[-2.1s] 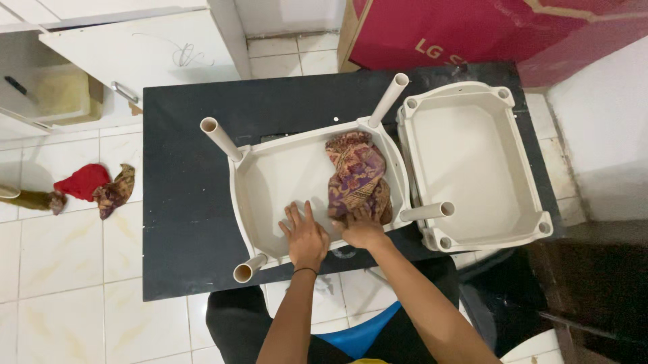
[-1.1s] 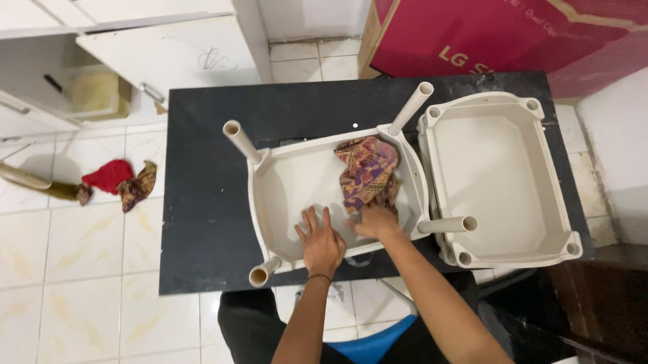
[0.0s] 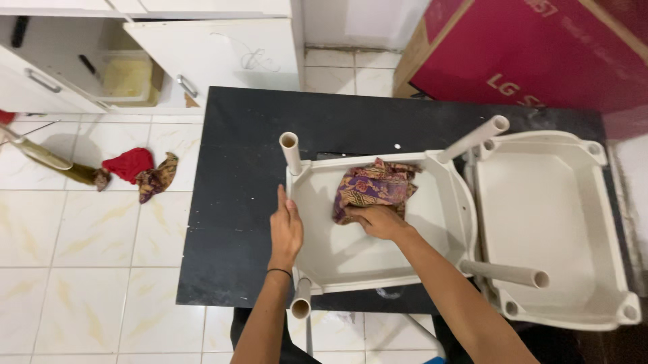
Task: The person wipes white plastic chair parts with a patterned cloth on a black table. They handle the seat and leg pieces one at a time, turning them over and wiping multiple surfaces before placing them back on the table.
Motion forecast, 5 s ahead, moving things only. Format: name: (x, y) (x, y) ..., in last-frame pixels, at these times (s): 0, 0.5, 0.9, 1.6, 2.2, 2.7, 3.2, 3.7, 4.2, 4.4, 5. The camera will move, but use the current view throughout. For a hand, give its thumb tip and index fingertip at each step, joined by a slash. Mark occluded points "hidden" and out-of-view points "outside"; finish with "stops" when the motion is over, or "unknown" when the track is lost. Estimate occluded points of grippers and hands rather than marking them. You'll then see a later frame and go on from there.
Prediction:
patterned batik cloth: (375, 189) (347, 206) (366, 190) (319, 205) (316, 212) (318, 185) (344, 235) (417, 329) stops
white plastic seat with legs: (377, 222) (373, 212) (376, 212) (375, 208) (376, 211) (379, 209) (378, 217) (371, 220) (370, 250) (336, 274) (335, 267)
white plastic leg tube: (302, 297) (302, 297) (302, 297) (302, 297) (302, 297) (302, 297) (302, 297) (294, 281) (303, 306) (336, 350) (457, 345)
left hand: (290, 197)/(281, 186) (275, 190)/(280, 181) (274, 190)/(281, 181) (271, 187)/(279, 178) (273, 191)/(281, 181) (275, 187)/(281, 178) (268, 239)/(269, 228) (319, 265)/(282, 239) (323, 312)/(286, 277) (319, 342)/(262, 312) outside/(307, 337)
right hand: (356, 217)/(346, 209) (327, 252)/(320, 241) (356, 223)/(358, 212) (299, 227)/(312, 240) (302, 245)/(316, 248) (291, 198)/(300, 194) (333, 257)/(332, 248) (272, 280)/(278, 279) (275, 293)/(302, 298) (318, 327)/(350, 333) (440, 345)/(435, 317)

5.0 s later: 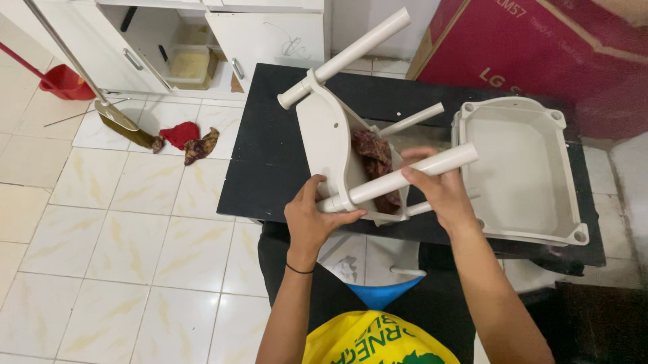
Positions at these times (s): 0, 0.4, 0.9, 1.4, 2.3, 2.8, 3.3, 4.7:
white plastic seat with legs: (344, 150) (359, 140) (372, 131) (366, 128) (361, 128) (360, 128) (363, 127) (353, 153)
white plastic leg tube: (413, 174) (441, 169) (452, 174) (448, 173) (445, 176) (442, 178) (446, 178) (424, 185)
left hand: (365, 211)/(323, 179) (386, 204)/(344, 167) (403, 208)/(366, 163) (394, 203)/(388, 141) (389, 201)/(386, 141) (388, 200)/(384, 139) (391, 204)/(386, 139) (341, 193)/(319, 152)
right hand: (403, 174)/(403, 168) (414, 211)/(414, 188) (422, 192)/(431, 181) (430, 189)/(429, 182) (426, 190)/(427, 183) (419, 193)/(424, 182) (426, 191)/(430, 184) (410, 191)/(412, 185)

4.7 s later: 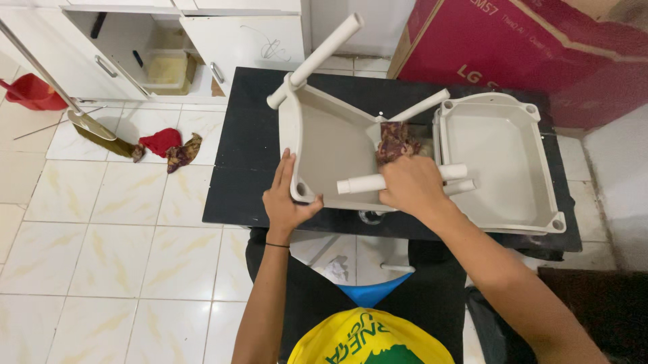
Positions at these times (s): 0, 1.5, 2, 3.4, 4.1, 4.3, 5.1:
white plastic seat with legs: (329, 152) (351, 161) (351, 161) (351, 161) (351, 161) (351, 161) (334, 162)
white plastic leg tube: (401, 179) (444, 188) (551, 175) (508, 190) (527, 186) (510, 119) (510, 119)
left hand: (320, 193)/(293, 153) (363, 194)/(357, 178) (450, 193)/(443, 180) (468, 213)/(458, 195) (430, 214)/(425, 211) (398, 201)/(400, 208) (368, 203)/(371, 217)
right hand: (387, 187)/(389, 181) (429, 199)/(430, 180) (517, 188)/(526, 170) (486, 199)/(481, 192) (474, 194)/(467, 177) (445, 190)/(446, 165) (401, 176)/(398, 160)

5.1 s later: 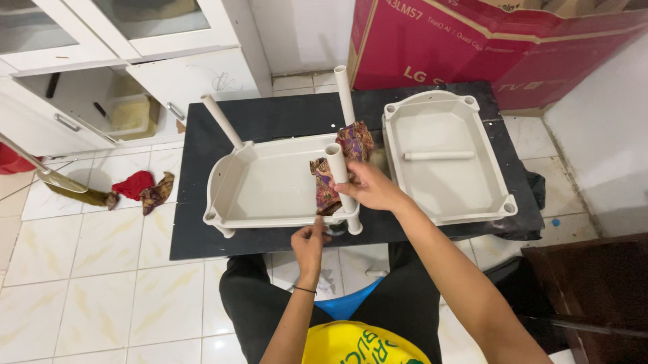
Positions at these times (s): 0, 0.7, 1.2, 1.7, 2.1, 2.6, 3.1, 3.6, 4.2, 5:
white plastic seat with legs: (283, 182) (298, 175) (305, 170) (299, 164) (300, 165) (311, 173) (325, 178) (322, 167) (300, 148) (285, 157)
white plastic leg tube: (344, 95) (344, 95) (344, 95) (344, 95) (344, 95) (344, 95) (344, 95) (344, 95) (344, 95) (355, 180)
left hand: (319, 217)/(326, 230) (338, 208)/(352, 219) (348, 211)/(360, 217) (343, 215)/(342, 190) (344, 204)/(339, 194) (289, 175)/(293, 167) (271, 162)/(245, 142) (251, 142)/(256, 131) (264, 172)/(255, 154) (292, 236)/(285, 227)
right hand: (336, 188)/(333, 172) (318, 201)/(301, 173) (336, 199)/(313, 170) (310, 194)/(285, 168) (365, 187)/(370, 179) (337, 201)/(366, 177) (369, 171)/(379, 151) (363, 136)/(375, 122) (336, 163)/(319, 168) (363, 192)/(352, 174)

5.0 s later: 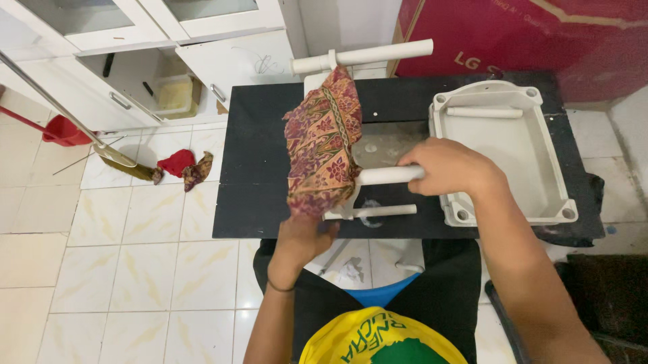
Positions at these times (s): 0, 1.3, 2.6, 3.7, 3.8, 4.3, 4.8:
patterned batik cloth: (324, 142) (336, 126) (332, 110) stops
white plastic leg tube: (400, 174) (399, 179) (408, 182) (394, 175) (393, 177) (403, 181) (421, 182)
left hand: (337, 227)/(330, 217) (349, 199)/(330, 129) (351, 208)/(353, 152) (351, 200)/(336, 136) (351, 201)/(337, 136) (345, 198)/(334, 137) (344, 199)/(331, 137)
right hand: (416, 188)/(404, 168) (384, 190)/(388, 180) (375, 186)/(382, 180) (383, 185)/(388, 175) (386, 186)/(388, 178) (398, 185)/(400, 177) (410, 185)/(410, 179)

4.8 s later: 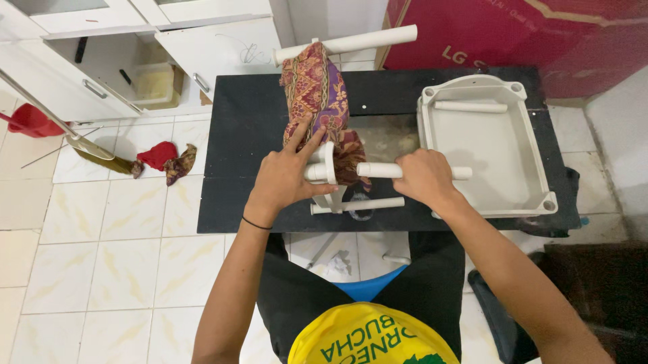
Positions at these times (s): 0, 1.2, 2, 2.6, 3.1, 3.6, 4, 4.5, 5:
patterned batik cloth: (319, 104) (319, 102) (343, 134) (422, 192) (374, 210) (387, 215) (383, 218) (387, 212) (371, 217)
white plastic seat with legs: (322, 144) (321, 141) (325, 126) stops
white plastic leg tube: (414, 172) (386, 143) (427, 168) (393, 199) (397, 198) (410, 217) (409, 204) (406, 206) (415, 185)
left hand: (335, 191)/(322, 129) (335, 175)/(329, 124) (424, 203)/(426, 166) (384, 211)/(392, 191) (383, 214)/(393, 210) (381, 238)/(392, 235) (381, 237)/(383, 248) (385, 232)/(388, 253) (358, 239)/(363, 245)
right hand: (401, 178)/(400, 172) (357, 146)/(353, 141) (436, 160)/(411, 140) (417, 222)/(423, 202) (383, 204)/(380, 196) (429, 167)/(427, 167) (391, 199)/(404, 198) (419, 193)/(408, 190) (388, 199)/(394, 196)

